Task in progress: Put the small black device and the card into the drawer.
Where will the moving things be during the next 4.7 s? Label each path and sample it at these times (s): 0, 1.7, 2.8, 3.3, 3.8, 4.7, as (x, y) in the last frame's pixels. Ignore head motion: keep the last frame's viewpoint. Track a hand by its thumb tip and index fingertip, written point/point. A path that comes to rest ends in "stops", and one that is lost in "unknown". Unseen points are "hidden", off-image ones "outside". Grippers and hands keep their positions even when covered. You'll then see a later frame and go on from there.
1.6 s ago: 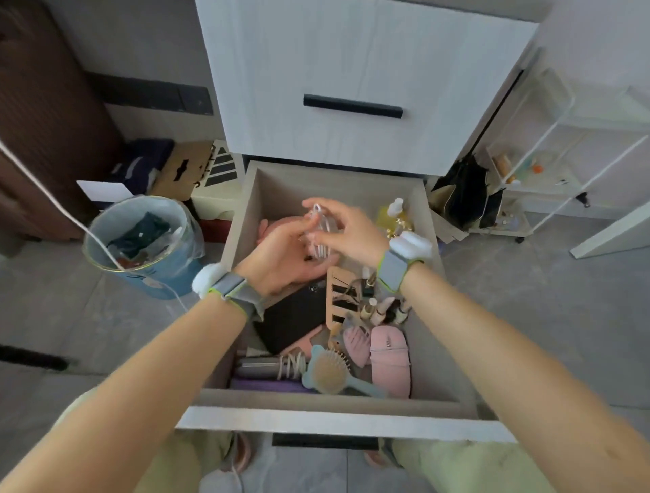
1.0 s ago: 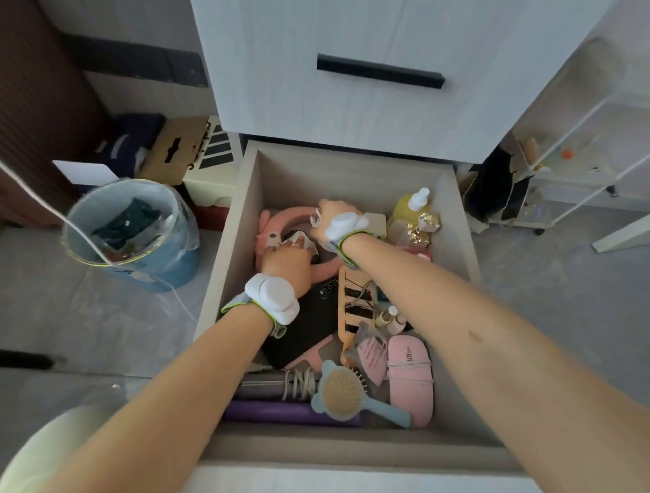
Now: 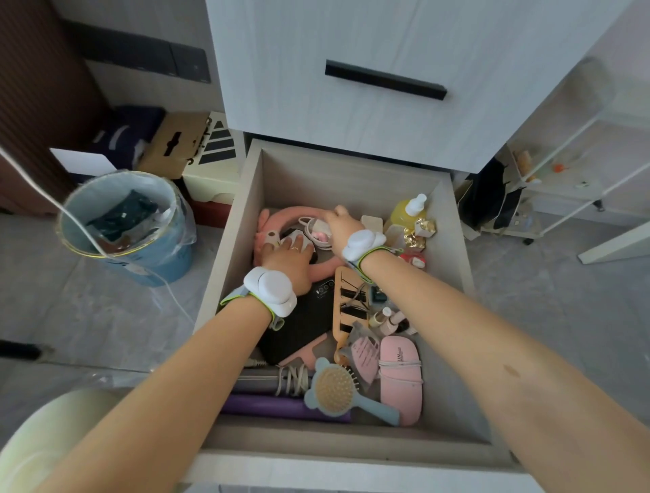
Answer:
pink charger with coiled white cable: (319, 233) (349, 259) stops
black smartphone: (300, 322) (317, 305) (318, 240) (308, 216) (312, 227) (313, 233)
flat pink comb: (306, 353) (306, 353) hidden hidden (280, 319) (283, 313)
left hand: (306, 274)/(310, 239) (310, 337)/(299, 295) (353, 268)/(293, 190) (299, 253)/(288, 176) (303, 260)/(297, 189) (325, 260)/(302, 190)
right hand: (331, 234)/(320, 212) (340, 325)/(342, 323) unknown

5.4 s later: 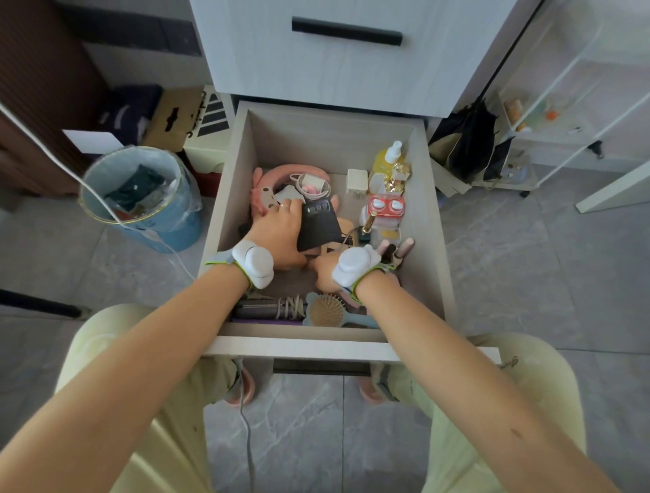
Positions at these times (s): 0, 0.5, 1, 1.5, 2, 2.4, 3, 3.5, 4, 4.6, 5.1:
black smartphone: (309, 226) (305, 210) (298, 198) (298, 198) (306, 211) (310, 252) (309, 250) (307, 248) (306, 248) (305, 247) (298, 248)
card of black hairpins: (343, 233) (340, 230) (337, 232) (333, 219) (341, 199) (348, 180) (342, 179) (337, 182) (338, 184) (324, 187) (318, 194)
left hand: (315, 256)/(299, 206) (306, 236)/(289, 187) (299, 229)/(281, 187) (302, 228)/(279, 184) (308, 239)/(291, 195) (296, 276)/(309, 229) (295, 264)/(307, 226) (295, 258)/(309, 218) (288, 253)/(301, 227) (286, 242)/(303, 230) (319, 229)/(314, 203)

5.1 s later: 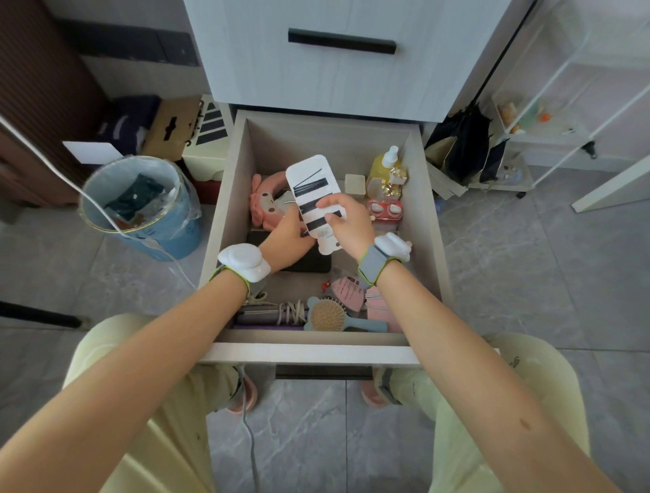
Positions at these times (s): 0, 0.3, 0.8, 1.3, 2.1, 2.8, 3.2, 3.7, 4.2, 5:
card of black hairpins: (317, 200) (316, 200) (291, 259) (280, 271) (297, 251) (296, 252) (296, 252) (296, 252) (296, 252) (312, 252)
thin metal grooming tool: hidden hidden (252, 162) (259, 165) (261, 166) (286, 186) (302, 221) (284, 284) (285, 288) (321, 226)
left hand: (319, 234)/(313, 209) (307, 219)/(307, 210) (262, 172)/(258, 173) (266, 178)/(262, 179) (267, 181)/(265, 180) (284, 195)/(282, 191) (295, 224)/(294, 223) (271, 209)/(279, 202) (275, 208)/(283, 209) (302, 241)/(311, 231)
right hand: (332, 214)/(319, 205) (328, 216)/(327, 192) (310, 250)/(297, 238) (293, 279)/(264, 264) (315, 271)/(281, 244) (305, 219)/(302, 198) (313, 234)/(326, 248) (303, 276)/(308, 285) (309, 275)/(314, 279) (346, 239)/(340, 246)

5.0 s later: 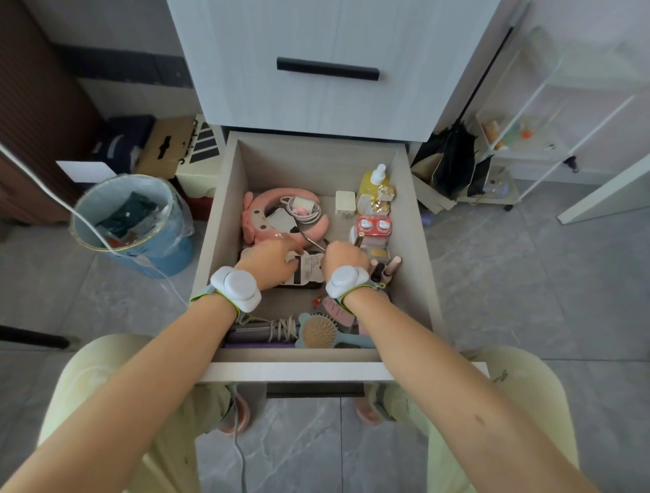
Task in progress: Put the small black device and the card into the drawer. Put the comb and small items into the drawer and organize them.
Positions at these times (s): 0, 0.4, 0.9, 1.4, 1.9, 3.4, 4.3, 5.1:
card of black hairpins: (303, 268) (298, 268) (297, 268) (296, 267) (297, 266) (296, 266) (282, 266) (282, 266)
thin metal grooming tool: (312, 242) (315, 242) (323, 243) (322, 240) (321, 235) hidden hidden (329, 257)
blue hairbrush: (324, 332) (324, 332) (324, 332) (324, 332) (324, 332) (324, 332) (325, 311) (267, 294)
left hand: (293, 257)/(302, 248) (289, 270)/(294, 269) (290, 271)/(292, 272) (292, 270)/(296, 270) (291, 272)/(292, 275) (287, 266)/(297, 263) (329, 299)/(319, 303) (259, 270)/(267, 270)
right hand: (336, 255)/(331, 262) (334, 250)/(329, 257) (334, 255)/(330, 263) (330, 254)/(324, 259) (317, 248)/(314, 236) (335, 247)/(316, 240) (343, 245)/(326, 251) (323, 299)/(317, 297)

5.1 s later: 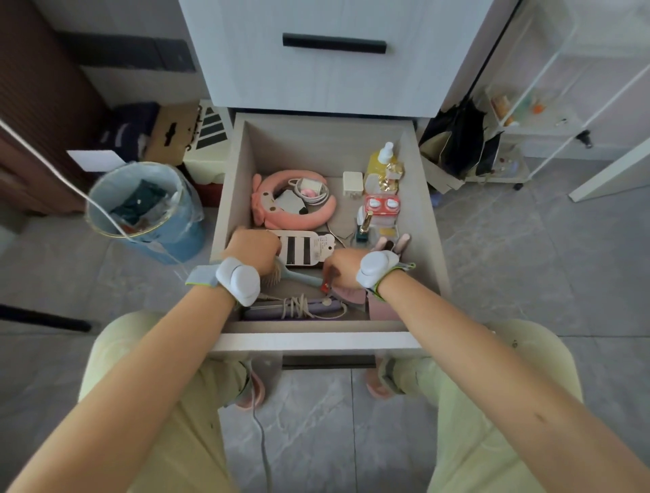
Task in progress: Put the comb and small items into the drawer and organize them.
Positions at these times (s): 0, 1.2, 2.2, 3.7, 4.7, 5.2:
blue hairbrush: (279, 272) (283, 282) (305, 275) stops
small red clip: (326, 288) hidden (326, 243) (358, 244) stops
clear bag of pink items: (348, 294) (348, 294) (348, 294) (348, 294) (354, 283) (336, 242)
left hand: (270, 250)/(278, 250) (273, 264)/(280, 260) (319, 261)/(320, 236) (340, 243)/(355, 247) (348, 300)/(341, 266) (329, 259)/(325, 228)
right hand: (334, 277)/(328, 276) (323, 281)/(323, 268) (331, 239)/(332, 240) (413, 207)/(411, 183) (411, 206)/(412, 183) (409, 203)/(408, 181)

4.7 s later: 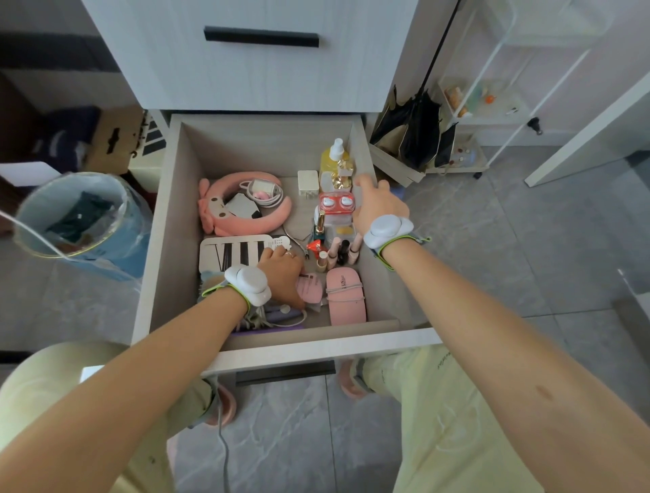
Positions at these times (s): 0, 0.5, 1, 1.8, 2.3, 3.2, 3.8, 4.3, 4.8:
clear bag of pink items: (310, 289) (286, 248) (284, 258) (291, 264) (298, 281) (310, 302) (318, 316) (298, 292) (291, 292)
left hand: (306, 306)/(299, 271) (283, 266)/(277, 233) (272, 263)/(269, 240) (240, 294)/(241, 284) (236, 294)/(241, 281) (245, 339)/(259, 307) (272, 313)/(262, 304) (239, 283)/(244, 279) (273, 316)/(269, 308)
right hand: (363, 205)/(362, 181) (360, 201)/(358, 179) (277, 243)/(281, 221) (294, 254)/(283, 247) (299, 275)/(287, 263) (294, 331)/(312, 317) (292, 297)/(299, 307) (303, 279)/(292, 275) (302, 282)/(295, 280)

